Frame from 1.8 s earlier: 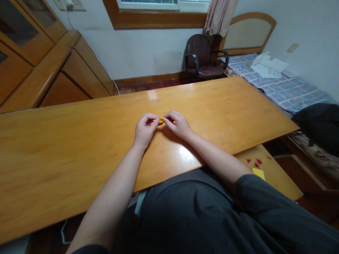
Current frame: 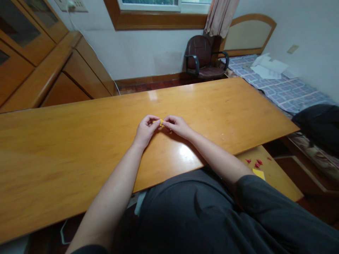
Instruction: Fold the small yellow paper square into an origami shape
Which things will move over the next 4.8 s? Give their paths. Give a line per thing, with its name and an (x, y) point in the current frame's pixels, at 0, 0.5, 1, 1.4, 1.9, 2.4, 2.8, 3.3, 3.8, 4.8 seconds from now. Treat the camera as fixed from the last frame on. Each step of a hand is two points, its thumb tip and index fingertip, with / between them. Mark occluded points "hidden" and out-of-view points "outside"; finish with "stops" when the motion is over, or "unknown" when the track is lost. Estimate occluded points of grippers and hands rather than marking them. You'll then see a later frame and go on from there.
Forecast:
right hand: (162, 123)/(164, 126) (163, 121)/(163, 123) (163, 121)/(162, 121) (163, 121)/(163, 122) (164, 121)/(163, 123) (164, 121)/(165, 123) (165, 120)/(166, 121) (162, 122)/(163, 118) (163, 120)/(166, 121) (163, 122)/(167, 123)

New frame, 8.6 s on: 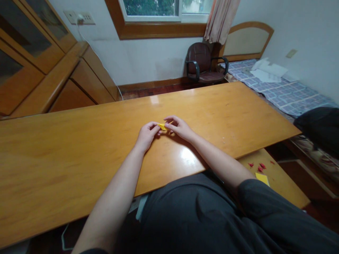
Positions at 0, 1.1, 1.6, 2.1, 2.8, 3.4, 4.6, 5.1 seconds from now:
folded yellow paper: (163, 127) (164, 129) (166, 132) (166, 132) (166, 133) (165, 130) (165, 131) (165, 124)
left hand: (162, 126)/(161, 127) (162, 125)/(161, 126) (164, 127)/(163, 128) (165, 128)/(164, 129) (165, 128)/(164, 130) (168, 131)/(166, 130) (168, 130)/(167, 133) (165, 127)/(161, 122)
right hand: (165, 126)/(164, 121) (165, 126)/(166, 126) (166, 126)/(168, 128) (166, 127)/(167, 128) (166, 127)/(167, 128) (166, 125)/(168, 127) (165, 125)/(167, 127) (168, 120)/(171, 122)

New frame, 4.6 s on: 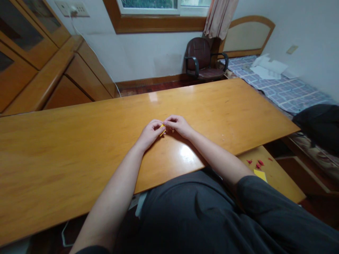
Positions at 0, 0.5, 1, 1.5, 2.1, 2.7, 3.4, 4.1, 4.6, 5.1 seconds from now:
folded yellow paper: (163, 129) (163, 122) (161, 123) (162, 122) (162, 120) (163, 119) (163, 120) stops
left hand: (167, 128)/(165, 131) (164, 125)/(160, 119) (164, 125)/(160, 121) (164, 124)/(160, 122) (161, 124)/(159, 124) (161, 124)/(161, 123) (160, 123)/(160, 123) (161, 123)/(161, 124) (160, 122)/(159, 123) (161, 123)/(158, 123)
right hand: (164, 123)/(165, 125) (167, 117)/(169, 120) (164, 122)/(165, 123) (164, 122)/(165, 124) (163, 123)/(164, 124) (163, 122)/(163, 123) (164, 123)/(164, 123) (164, 123)/(166, 124) (167, 119)/(169, 121) (163, 125)/(164, 118)

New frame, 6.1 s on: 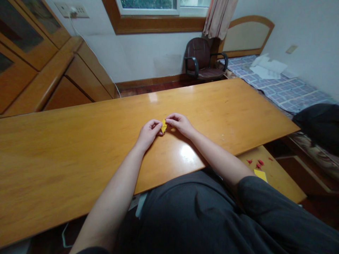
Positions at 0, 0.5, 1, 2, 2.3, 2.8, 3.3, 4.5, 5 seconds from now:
left hand: (163, 124)/(162, 126) (164, 125)/(163, 128) (165, 127)/(164, 129) (165, 127)/(161, 122) (165, 127)/(164, 125) (165, 126)/(163, 128) (164, 126)/(162, 128) (165, 126)/(162, 126) (165, 126)/(158, 120)

